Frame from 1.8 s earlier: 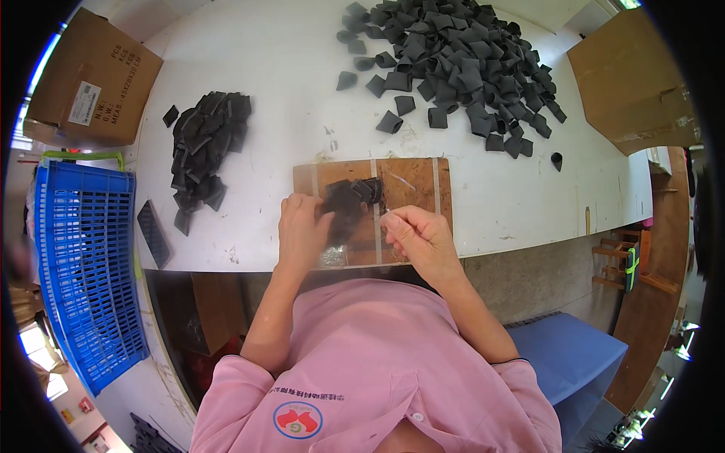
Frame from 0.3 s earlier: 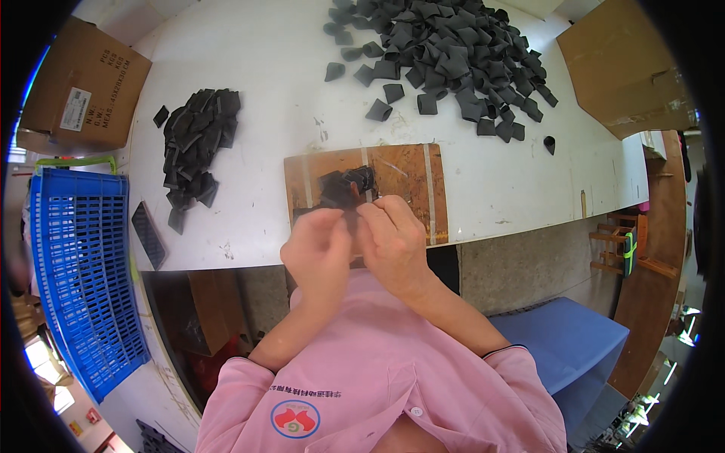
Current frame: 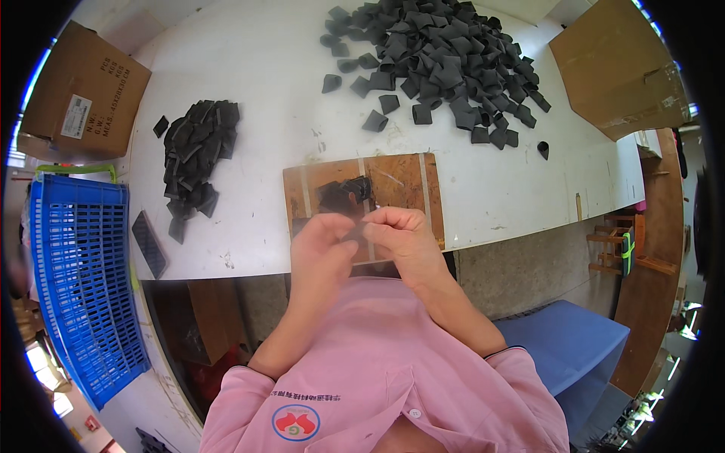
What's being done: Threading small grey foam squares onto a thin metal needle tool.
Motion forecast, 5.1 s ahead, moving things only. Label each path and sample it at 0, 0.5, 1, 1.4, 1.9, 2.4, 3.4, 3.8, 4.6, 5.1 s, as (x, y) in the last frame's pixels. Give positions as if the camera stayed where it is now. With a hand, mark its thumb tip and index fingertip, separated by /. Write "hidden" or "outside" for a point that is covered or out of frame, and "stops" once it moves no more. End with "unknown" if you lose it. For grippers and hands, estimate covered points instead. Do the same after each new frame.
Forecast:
grey foam square: (356, 232) (340, 206) (368, 192) (319, 194) (332, 196) hidden hidden hidden hidden hidden
grey foam square: hidden hidden hidden hidden hidden (327, 197) (335, 197) (333, 197) (373, 235) (362, 228)
left hand: (352, 244)/(350, 226) (309, 205)/(329, 176) (346, 203)/(352, 182) (277, 186)/(293, 191) (296, 196)/(304, 194) (319, 202)/(313, 183) (323, 203)/(322, 193) (318, 193)/(317, 189) (349, 237)/(353, 228) (357, 237)/(355, 233)
right hand: (366, 227)/(363, 225) (355, 177)/(361, 205) (352, 227)/(377, 181) (347, 203)/(356, 184) (364, 190)/(367, 183) (391, 215)/(381, 225) (368, 232)/(364, 239) (366, 237)/(367, 243) (380, 217)/(367, 222) (362, 240)/(372, 221)

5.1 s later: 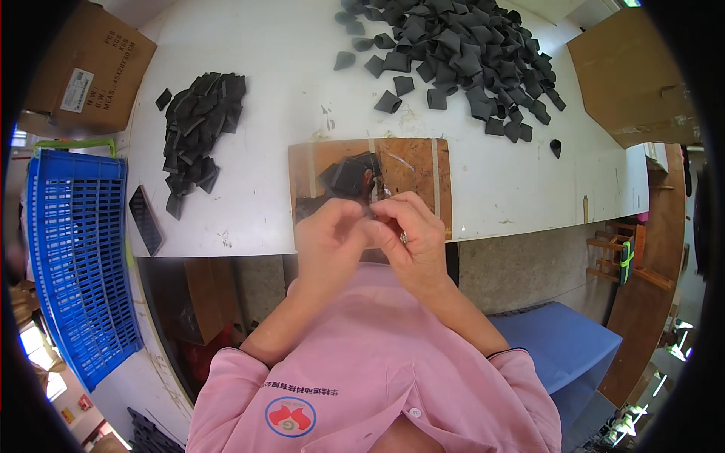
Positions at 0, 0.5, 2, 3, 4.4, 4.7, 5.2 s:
grey foam square: (369, 212) (360, 214) (341, 185) (483, 35) (461, 124) stops
grey foam square: hidden hidden hidden (345, 174) (364, 209) (361, 207) (373, 215)
left hand: (363, 221)/(361, 217) (351, 222)/(345, 203) (307, 182)/(316, 180) (339, 178)/(332, 169) (352, 213)/(348, 214) (343, 204)/(336, 195) (351, 206)/(352, 198)
right hand: (370, 224)/(381, 205) (375, 216)/(374, 218) (365, 188)/(377, 172) (432, 128)/(417, 134) (373, 212)/(380, 203) (374, 206)/(372, 198) (391, 199)/(387, 215)

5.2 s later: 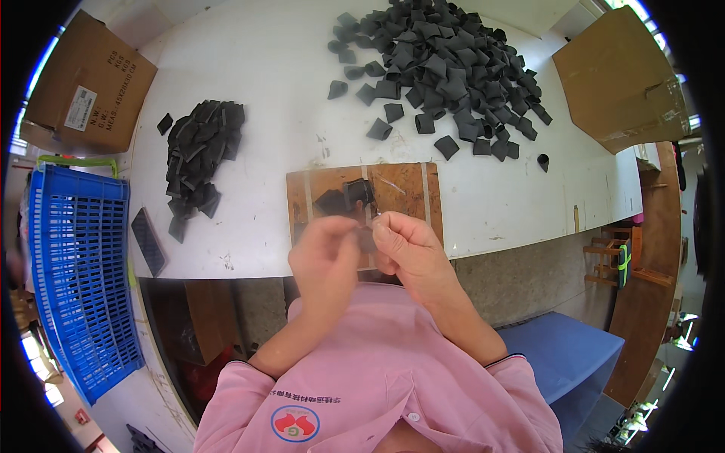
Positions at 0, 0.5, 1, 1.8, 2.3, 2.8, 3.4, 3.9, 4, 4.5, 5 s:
grey foam square: (446, 147) (446, 147) (446, 147) (446, 147) (446, 147) (446, 147) (446, 147) (447, 147) (449, 150) (426, 210) (344, 199)
grey foam square: (366, 238) (353, 211) (342, 208) (350, 209) (346, 208) (349, 204) (343, 203) hidden hidden hidden hidden
left hand: (346, 230)/(346, 223) (334, 211)/(339, 182) (313, 209)/(314, 206) (330, 214)/(331, 204) (333, 213)/(327, 206) (334, 212)/(336, 203) (326, 207)/(321, 186) outside outside (377, 265)/(366, 228) (313, 197)/(312, 185)
right hand: (382, 222)/(379, 238) (365, 193)/(367, 206) (346, 226)/(359, 198) (365, 212)/(366, 200) (356, 218)/(361, 205) (357, 219)/(368, 209) (359, 201)/(362, 192) (443, 151)/(461, 147) (444, 152)/(457, 150) (440, 203)/(428, 195) (393, 224)/(386, 220)

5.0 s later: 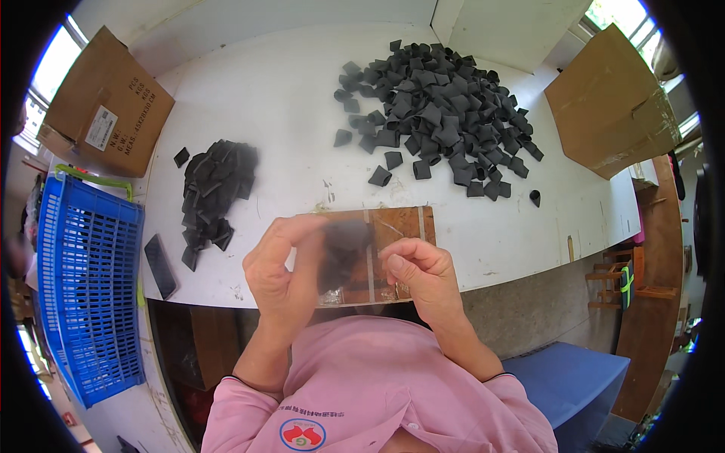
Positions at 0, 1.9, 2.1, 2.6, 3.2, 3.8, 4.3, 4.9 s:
grey foam square: hidden (332, 242) (315, 233) (371, 282) (369, 275) (366, 268) (375, 261) (350, 258)
left hand: (319, 236)/(319, 226) (323, 242)/(317, 230) (306, 237)/(303, 240) (345, 279)/(348, 268) (360, 282)/(356, 277) (354, 268)/(352, 268) (357, 260)/(348, 251) (322, 251)/(332, 233)
right hand: (389, 260)/(382, 257) (393, 218)/(387, 224) (365, 281)/(362, 268) (374, 283)/(373, 281) (368, 280)/(377, 265) (380, 264)/(379, 260) (384, 258)/(383, 250) (366, 235)/(368, 260)

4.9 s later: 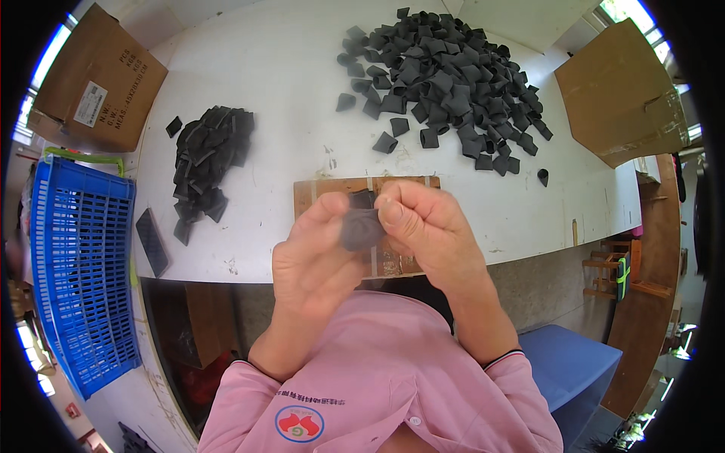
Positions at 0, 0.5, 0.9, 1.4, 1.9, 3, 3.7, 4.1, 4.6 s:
grey foam square: (361, 230) (380, 214) (344, 215) (350, 211) (346, 208) hidden hidden hidden hidden
grey foam square: hidden hidden hidden hidden hidden (355, 196) (376, 257) (384, 259) (379, 231)
left hand: (330, 222)/(341, 201) (357, 216)/(361, 189) (314, 214)/(317, 210) (345, 210)/(348, 213) (329, 207)/(337, 201) (346, 210)/(347, 204) (360, 260)/(367, 256) (363, 253)/(368, 247) (369, 242)/(367, 236)
right hand: (380, 205)/(381, 233) (378, 225)/(392, 202) (369, 227)/(377, 211) (382, 232)/(382, 219) (385, 201)/(384, 195) (391, 244)/(385, 244) (384, 246)/(378, 235) (393, 243)/(381, 244) (387, 240)/(389, 233)

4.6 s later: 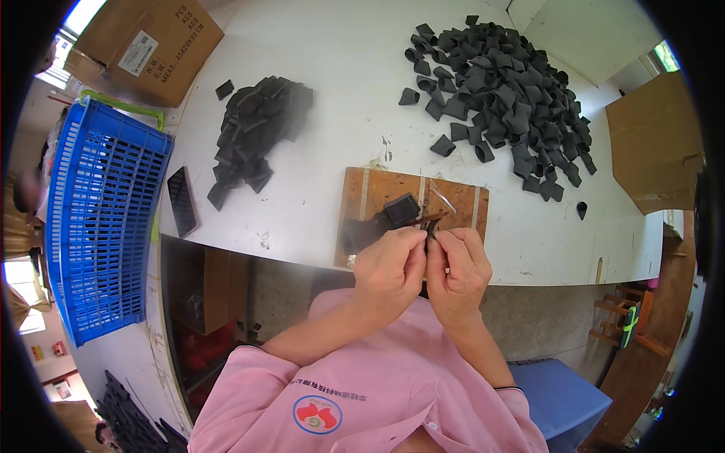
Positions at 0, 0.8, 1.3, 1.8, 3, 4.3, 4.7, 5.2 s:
grey foam square: (431, 232) (421, 215) (423, 222) (418, 212) (424, 215) hidden hidden hidden
grey foam square: hidden hidden hidden hidden hidden (401, 211) (399, 227) (426, 249)
left hand: (419, 240)/(419, 235) (397, 211)/(415, 194) (403, 215)/(407, 195) (394, 199)/(399, 194) (409, 221)/(401, 216) (385, 209)/(384, 201) (375, 242)/(391, 240) (399, 250)/(396, 235)
right hand: (435, 242)/(439, 235) (445, 193)/(441, 222) (432, 205)/(429, 225) (418, 231)/(442, 207) (433, 223)/(433, 208) (487, 199)/(476, 200) (421, 239)/(407, 244) (436, 235)/(425, 237)

